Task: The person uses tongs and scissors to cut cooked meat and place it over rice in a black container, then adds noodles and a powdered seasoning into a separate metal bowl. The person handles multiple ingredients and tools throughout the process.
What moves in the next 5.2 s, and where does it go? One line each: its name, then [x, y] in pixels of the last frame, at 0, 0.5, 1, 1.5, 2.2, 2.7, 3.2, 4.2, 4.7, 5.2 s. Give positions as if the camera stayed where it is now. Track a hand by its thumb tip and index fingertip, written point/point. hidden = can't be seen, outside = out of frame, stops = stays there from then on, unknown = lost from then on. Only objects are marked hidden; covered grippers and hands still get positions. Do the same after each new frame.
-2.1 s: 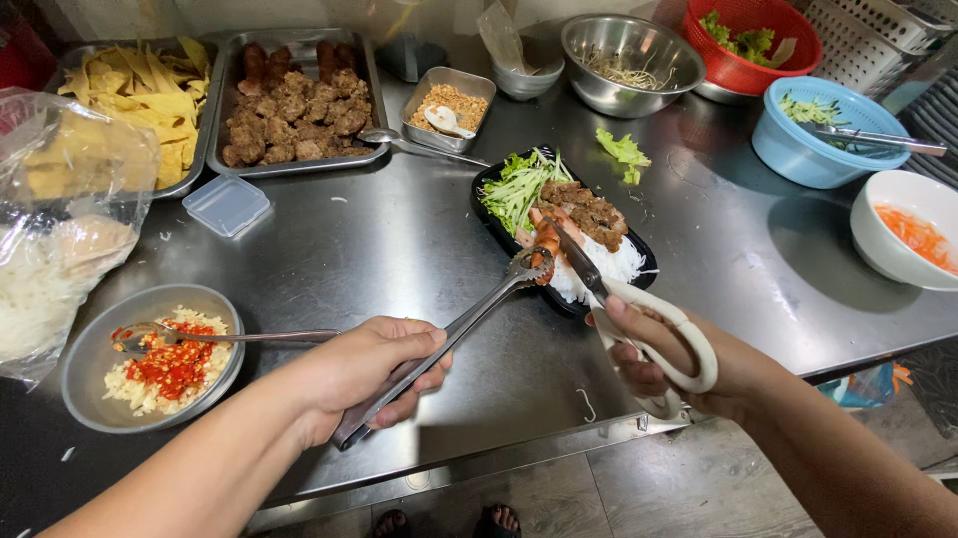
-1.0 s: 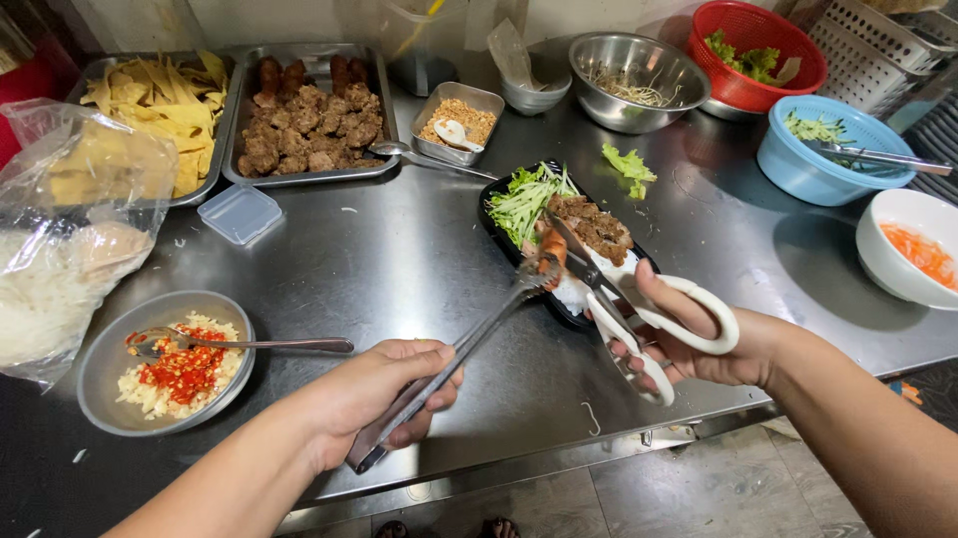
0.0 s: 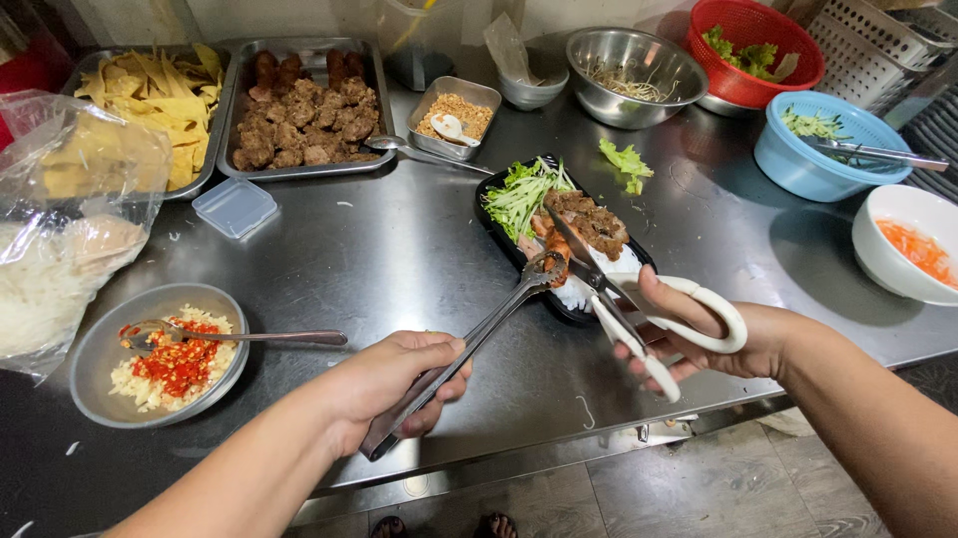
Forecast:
left hand: [461, 345]/[460, 376] [458, 338]/[459, 368] [465, 334]/[467, 363] [465, 330]/[469, 360] [466, 338]/[470, 372] [466, 339]/[474, 372] [456, 337]/[456, 369] [478, 344]/[482, 375] [477, 342]/[482, 377] [458, 343]/[467, 378]
right hand: [640, 267]/[612, 331] [655, 268]/[613, 328] [624, 289]/[604, 332] [650, 271]/[610, 338] [617, 298]/[614, 331] [641, 279]/[600, 333] [643, 279]/[615, 327] [618, 298]/[592, 337] [656, 286]/[607, 341] [635, 302]/[615, 334]

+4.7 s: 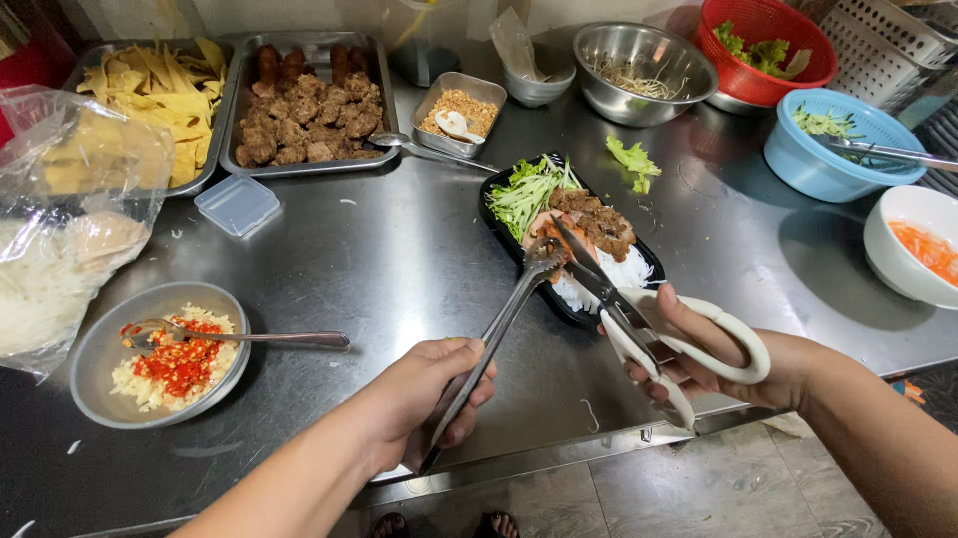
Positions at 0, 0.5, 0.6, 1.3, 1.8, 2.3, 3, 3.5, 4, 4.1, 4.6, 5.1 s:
metal tongs: [489, 341] [474, 344] [474, 347] [493, 355] [471, 342] [468, 341] [468, 342] [476, 314] [405, 343] [395, 350] [353, 346] [314, 292]
white-handled scissors: [632, 314] [637, 310] [635, 310] [632, 310] [621, 308] [622, 313] [667, 295] [674, 233] [613, 304] [606, 314] [639, 294] [597, 304]
black food container: [572, 238] [572, 238] [572, 238] [572, 238] [572, 238] [572, 238] [572, 238] [572, 238] [515, 299] [511, 305] [496, 264] [496, 264]
left hand: [480, 342]/[485, 377] [461, 343]/[470, 378] [464, 347]/[471, 381] [487, 353]/[493, 383] [461, 336]/[466, 363] [460, 323]/[461, 349] [465, 329]/[468, 362] [475, 305]/[453, 343] [414, 333]/[373, 381] [408, 340]/[365, 389] [388, 328]/[346, 350] [348, 272]/[302, 320]
right hand: [662, 287]/[611, 342] [640, 303]/[620, 335] [638, 302]/[618, 332] [649, 303]/[630, 343] [647, 271]/[610, 336] [620, 287]/[599, 333] [692, 252]/[653, 316] [665, 256]/[682, 217] [618, 342]/[624, 300] [599, 360]/[617, 322] [629, 332]/[644, 297] [587, 346]/[599, 312]

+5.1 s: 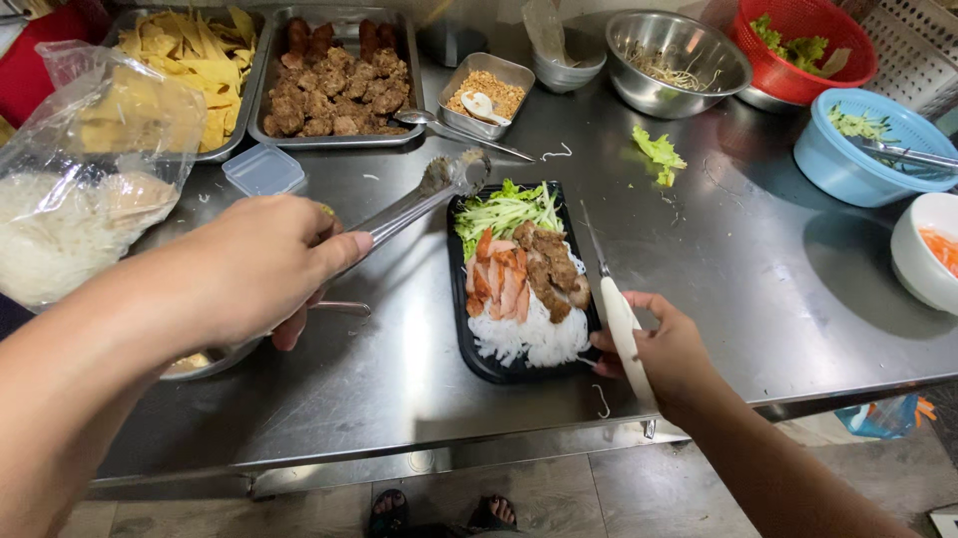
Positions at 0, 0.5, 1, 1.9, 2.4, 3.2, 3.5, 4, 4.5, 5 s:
metal tongs: [367, 235] [408, 281] [397, 240] [353, 150] [324, 152] [294, 166] stops
white-handled scissors: [611, 296] [621, 263] [647, 244] [462, 196] [398, 194] [377, 217] stops
gray bowl of chili and garlic: [202, 356] [202, 356] [202, 356] [202, 356] [202, 356] [202, 356] [231, 322] [245, 195] [638, 167] [613, 172]
metal chili spoon: [322, 305] [322, 305] [322, 305] [322, 305] [322, 305] [322, 305] [315, 313] [339, 186] [699, 171] [647, 174]
gray mixing bowl: [567, 66] [567, 66] [567, 66] [567, 66] [567, 66] [567, 66] [567, 66] [567, 66] [567, 66] [524, 92]
small seasoning powder bag: [545, 30] [545, 30] [545, 30] [545, 30] [545, 30] [545, 30] [545, 30] [545, 30] [545, 30] [494, 56]
left hand: [369, 246]/[320, 291] [413, 293]/[380, 305] [407, 257]/[362, 272] [369, 180]/[346, 217] [365, 226]/[355, 213] [131, 231]/[138, 251] [204, 316]/[238, 339] [259, 230]/[291, 251] [573, 127]/[562, 173] [507, 97]/[521, 97]
right hand: [598, 338]/[611, 305] [609, 294]/[624, 274] [646, 281]/[654, 252] [454, 217]/[457, 221] [402, 237]/[430, 199] [477, 288]/[469, 290] [456, 391]/[441, 396] [435, 317]/[422, 263] [678, 207]/[654, 204] [621, 219]/[613, 209]

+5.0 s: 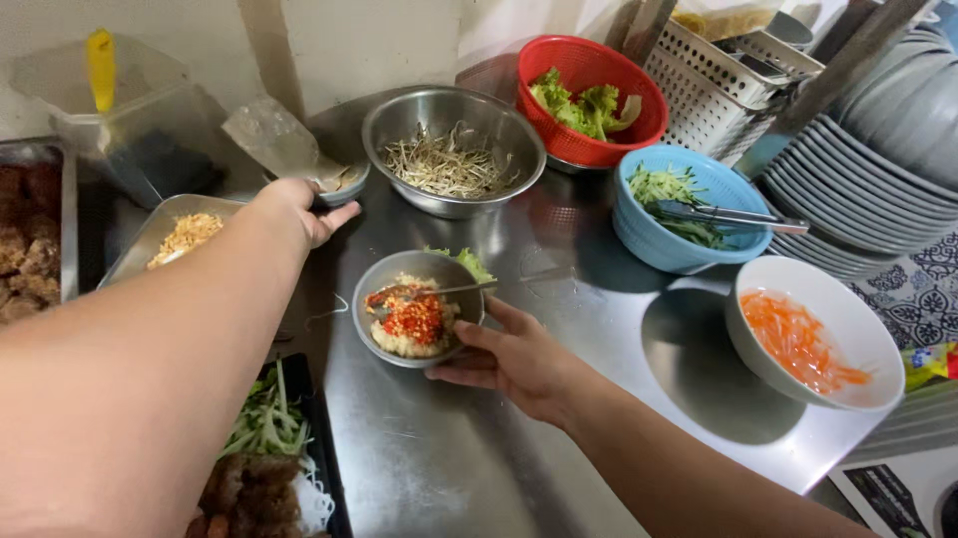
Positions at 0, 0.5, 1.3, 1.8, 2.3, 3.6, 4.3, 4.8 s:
gray bowl of chili and garlic: [418, 306] [416, 256] [382, 276] stops
metal chili spoon: [467, 287] [473, 241] [388, 268] stops
gray mixing bowl: [329, 176] [252, 165] outside outside stops
small seasoning powder bag: [281, 142] [206, 140] hidden outside hidden hidden hidden hidden
left hand: [322, 177]/[340, 172] [255, 197]/[279, 191] outside outside outside outside outside outside
right hand: [462, 325]/[459, 299] [463, 266]/[456, 264] outside [145, 261]/[183, 236] outside outside outside outside

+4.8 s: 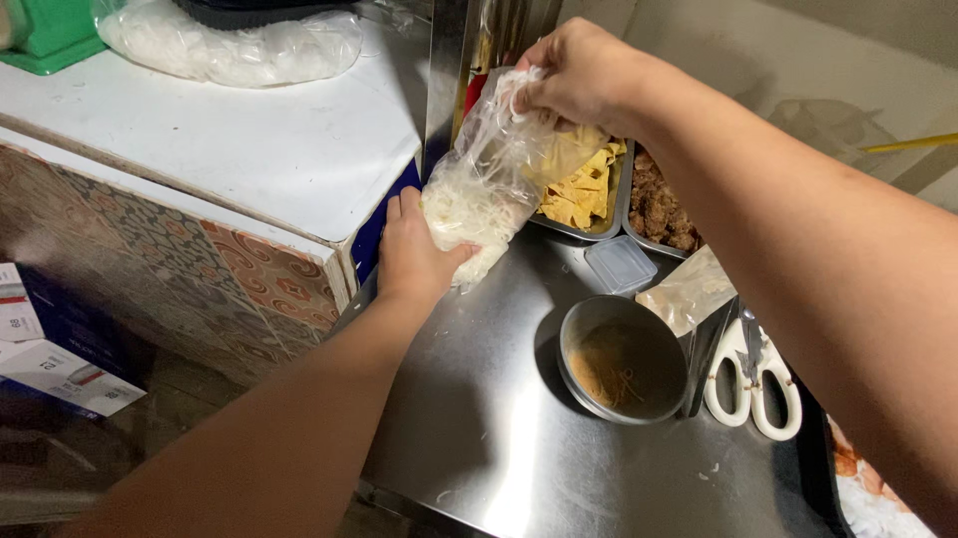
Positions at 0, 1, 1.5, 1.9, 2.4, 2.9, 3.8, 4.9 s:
clear plastic bag of noodles: [494, 179] [496, 178] [488, 170] [487, 173] [498, 175] [495, 174] [490, 215] [491, 204]
handful of white noodles: [512, 105] [637, 69] [623, 178] [612, 260] [600, 355] [606, 367] stops
left hand: [476, 249]/[421, 204] [475, 256]/[416, 205] [467, 253]/[408, 201] [476, 250]/[404, 151] [476, 193]/[417, 99] [467, 207]/[422, 126] [479, 271]/[440, 199] [472, 266]/[441, 204]
right hand: [518, 101]/[517, 90] [657, 5]/[646, 27] unknown

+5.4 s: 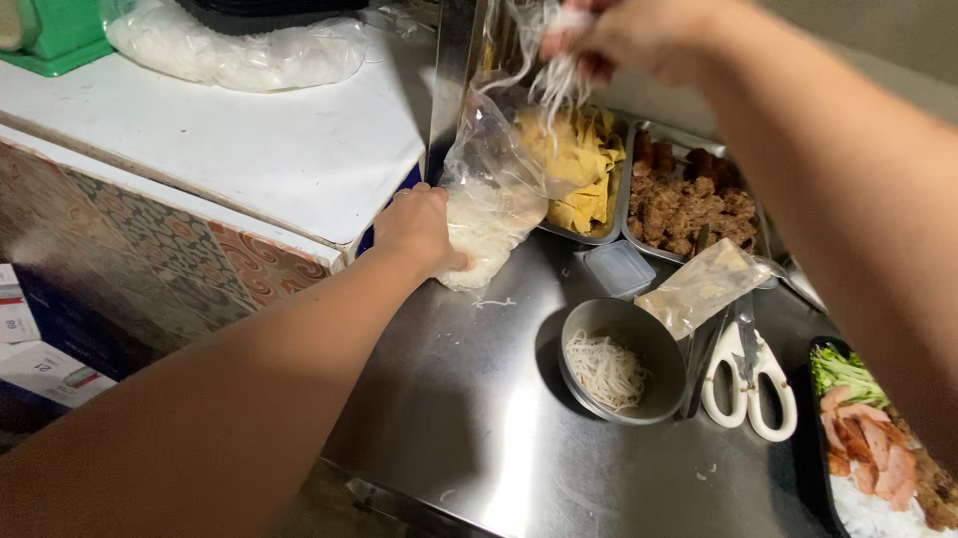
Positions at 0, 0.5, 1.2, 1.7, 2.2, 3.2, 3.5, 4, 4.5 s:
small seasoning powder bag: [700, 287] [700, 287] [700, 287] [691, 281] [776, 263] [692, 353] [690, 320] [682, 309] [690, 314]
handful of white noodles: [551, 60] [735, 116] [611, 370] stops
left hand: [469, 270]/[435, 209] [462, 266]/[424, 197] [466, 244]/[400, 148] [514, 253]/[492, 200] [512, 276]/[487, 230] [605, 310]/[597, 245] [610, 321]/[593, 305] [599, 323]/[580, 304] [587, 342]/[566, 327]
right hand: [546, 39]/[548, 59] [778, 63]/[735, 25] [616, 355]/[603, 311] [669, 302]/[692, 320] [779, 264]/[760, 251] [647, 319]/[655, 298] [642, 296]/[661, 260] [724, 288]/[729, 285] [725, 275]/[743, 270]

